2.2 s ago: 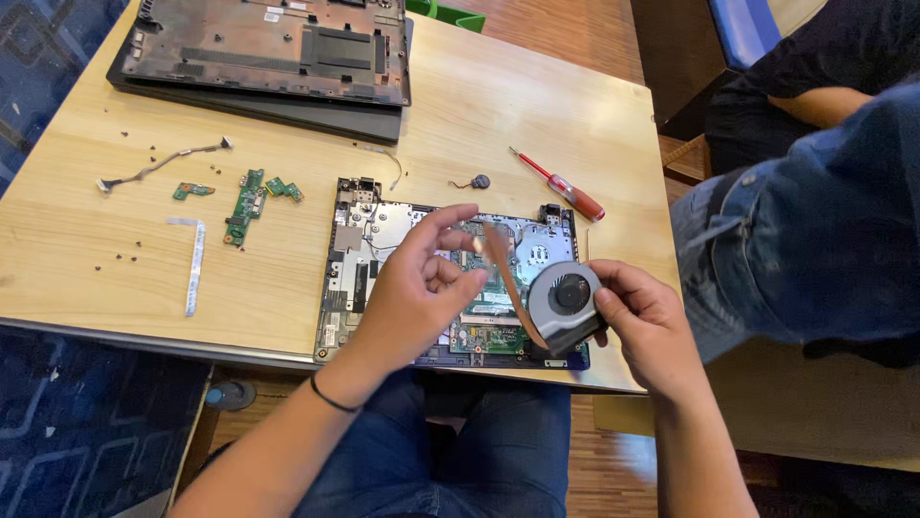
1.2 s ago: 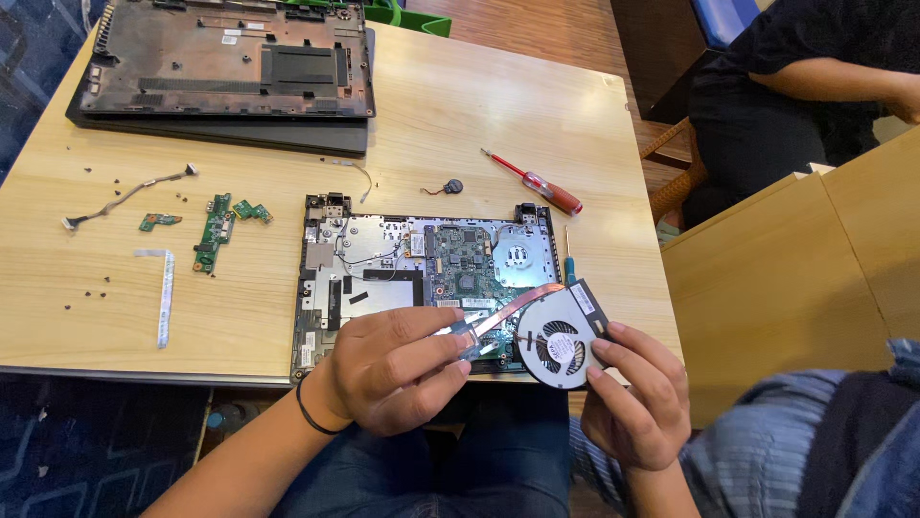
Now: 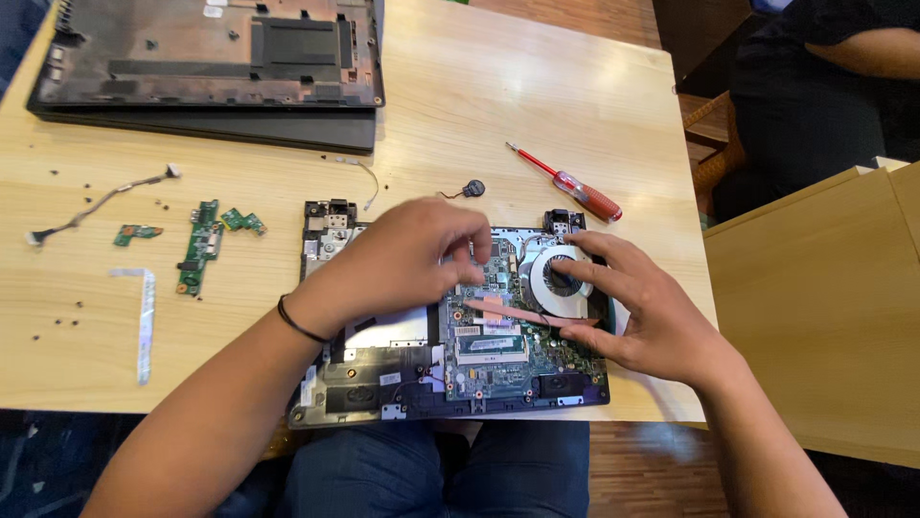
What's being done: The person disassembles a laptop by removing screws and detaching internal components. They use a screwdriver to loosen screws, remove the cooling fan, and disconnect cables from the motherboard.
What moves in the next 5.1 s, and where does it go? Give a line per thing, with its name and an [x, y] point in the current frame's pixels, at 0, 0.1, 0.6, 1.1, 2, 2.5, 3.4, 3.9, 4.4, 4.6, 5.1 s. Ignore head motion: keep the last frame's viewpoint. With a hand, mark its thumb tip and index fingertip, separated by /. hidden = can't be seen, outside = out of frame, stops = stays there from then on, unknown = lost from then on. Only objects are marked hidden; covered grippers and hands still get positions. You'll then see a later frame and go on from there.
left hand: [476, 279]/[474, 270] [481, 299]/[469, 282] [491, 322]/[476, 295] [485, 328]/[475, 301] [481, 331]/[473, 304] [485, 329]/[472, 302] [487, 327]/[471, 303] [485, 325]/[472, 302] [484, 324]/[468, 301] [483, 328]/[469, 299] [479, 321]/[465, 298]
right hand: [565, 333]/[555, 266] [564, 329]/[550, 266] [556, 324]/[542, 266] [559, 316]/[548, 273] [562, 309]/[548, 289] [559, 234]/[539, 238] [570, 273]/[549, 242] [579, 297]/[544, 238] [573, 312]/[552, 247] [572, 314]/[555, 249] [571, 313]/[554, 262]

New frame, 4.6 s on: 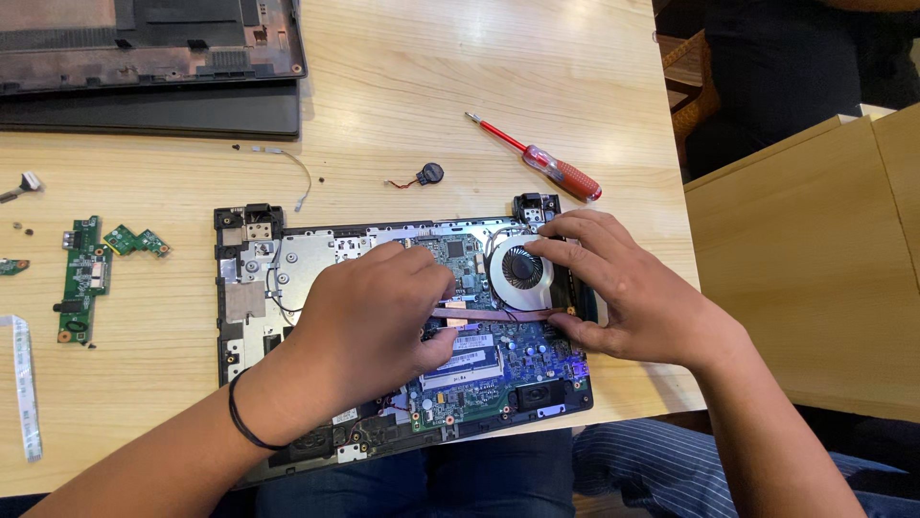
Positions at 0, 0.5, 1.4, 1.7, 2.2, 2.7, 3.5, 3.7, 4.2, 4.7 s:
cooling fan with copper heat pipe: [520, 276] [514, 273] [495, 280] [489, 281] [489, 280] [495, 276] [522, 268] [533, 268] stops
red screwdriver: [536, 157] [536, 157] [536, 157] [536, 157] [536, 157] [536, 157] [552, 158] [573, 146] [580, 141] [592, 131]
left hand: [449, 337]/[431, 307] [443, 330]/[425, 307] [445, 333]/[424, 310] [447, 333]/[424, 308] [446, 334]/[427, 305] [445, 333]/[428, 310] [447, 338]/[464, 306] [450, 331]/[467, 304] [446, 331]/[467, 306] [460, 326]/[452, 309]
right hand: [548, 318]/[526, 247] [547, 316]/[526, 260] [499, 236]/[494, 235] [490, 242]/[488, 251] [533, 311]/[485, 241] [538, 277]/[511, 229] [574, 180]/[573, 168] [599, 172]/[591, 162] [605, 166]/[597, 155] [611, 156]/[605, 151]

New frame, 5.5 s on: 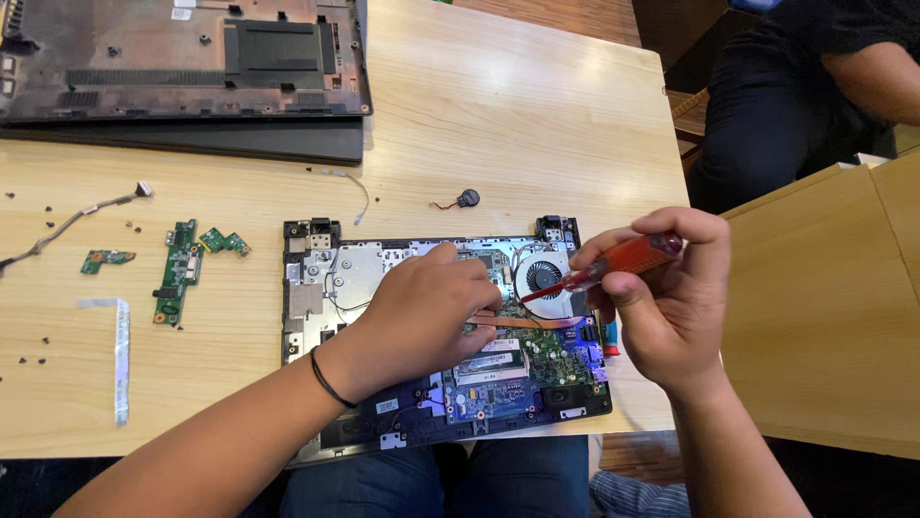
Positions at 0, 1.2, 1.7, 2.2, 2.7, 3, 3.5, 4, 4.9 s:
cooling fan with copper heat pipe: [542, 285] [518, 318] stops
red screwdriver: [592, 273] [542, 280] [548, 279] [528, 275] [534, 294] [534, 294] [538, 294] hidden hidden
left hand: [493, 336]/[480, 322] [516, 319]/[515, 272] [550, 286]/[558, 270] [536, 290]/[536, 256] [529, 299]/[538, 272] [553, 301]/[550, 279] [551, 303]/[555, 285] [556, 304]/[553, 280] [545, 303]/[541, 280]
right hand: [613, 277]/[647, 238] [560, 266]/[602, 247] [609, 274]/[533, 255] [592, 281]/[517, 262] [610, 308]/[524, 285] [523, 289]/[567, 270] [540, 286]/[593, 277] [526, 282]/[588, 279] [530, 289]/[547, 267]

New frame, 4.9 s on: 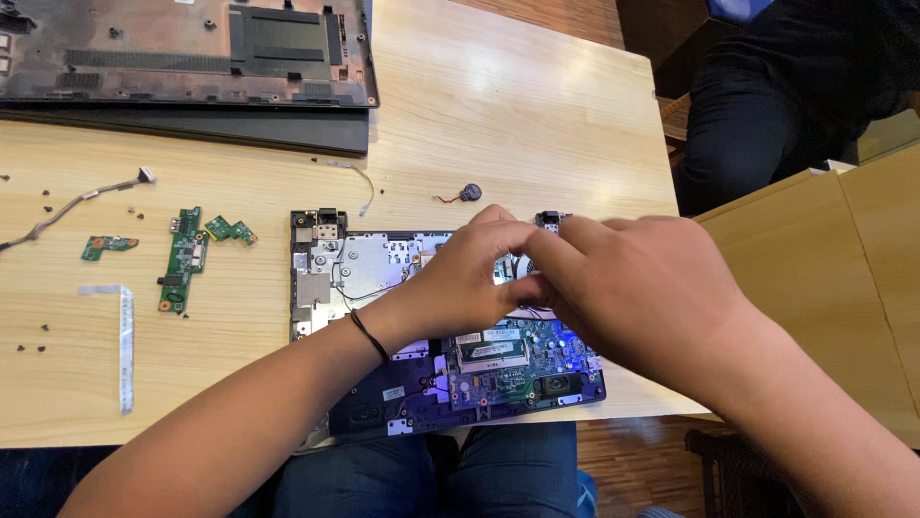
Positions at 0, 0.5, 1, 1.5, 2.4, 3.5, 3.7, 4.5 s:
red screwdriver: hidden [533, 287] [534, 290] [545, 291] [575, 314] [562, 316] [557, 313] [528, 293]
left hand: [551, 292]/[546, 270] [552, 301]/[538, 270] [544, 299]/[556, 280] [524, 287]/[539, 290] [490, 303]/[499, 325] [490, 304]/[495, 321] [543, 336]/[546, 298] [553, 305]/[536, 302]
right hand: [538, 278]/[555, 257] [551, 286]/[545, 256] [577, 303]/[548, 266] [572, 297]/[573, 295] [595, 317]/[586, 309] [609, 321]/[566, 314] [612, 337]/[601, 296] [567, 307]/[552, 275]

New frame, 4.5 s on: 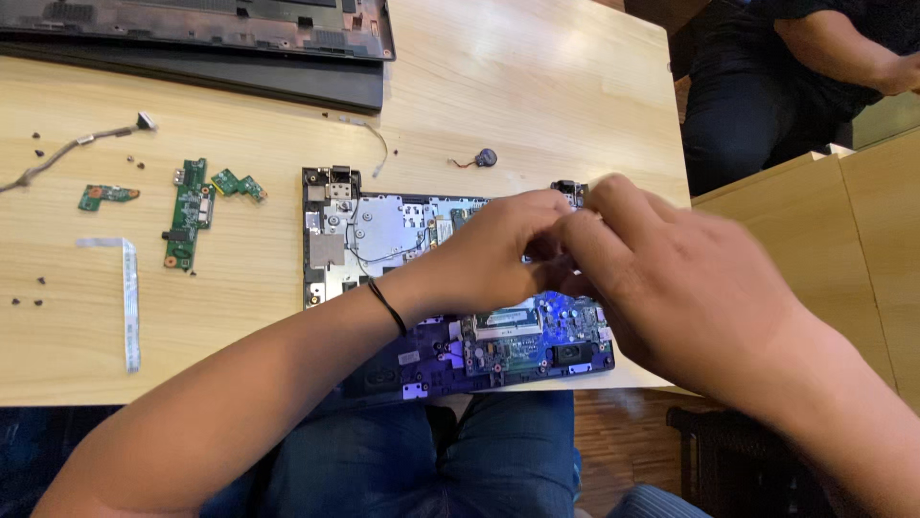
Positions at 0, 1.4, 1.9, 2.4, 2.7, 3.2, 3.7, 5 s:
left hand: [577, 272]/[561, 269] [550, 282]/[580, 268] [553, 280]/[574, 267] [565, 279]/[579, 254] [566, 295]/[559, 281] [566, 287]/[555, 272] [568, 291]/[572, 274] [499, 262]/[516, 251]
right hand: [594, 273]/[581, 240] [593, 277]/[599, 250] [568, 281]/[564, 256] [640, 308]/[567, 274] [584, 285]/[587, 266] [603, 301]/[579, 263] [623, 313]/[572, 268] [578, 263]/[549, 244]

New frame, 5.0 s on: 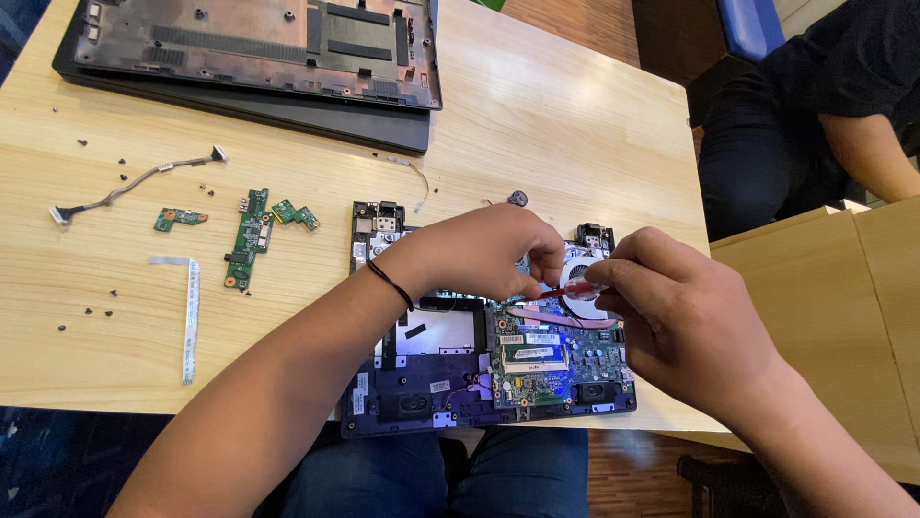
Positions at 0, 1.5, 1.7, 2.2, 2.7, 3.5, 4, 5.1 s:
red screwdriver: [579, 288] [525, 254] [555, 281] [552, 295] [546, 268] [555, 289] stops
left hand: [533, 296]/[550, 287] [526, 274]/[526, 268] [554, 305]/[569, 281] [547, 288]/[565, 297] [580, 295]/[587, 263] [562, 294]/[569, 285] [555, 296]/[566, 275] [573, 304]/[586, 275]
right hand: [614, 303]/[587, 283] [602, 312]/[537, 277] [595, 270]/[565, 243] [564, 302]/[549, 246] [652, 296]/[563, 265] [655, 304]/[585, 273] [603, 285]/[572, 248] [606, 299]/[579, 281]

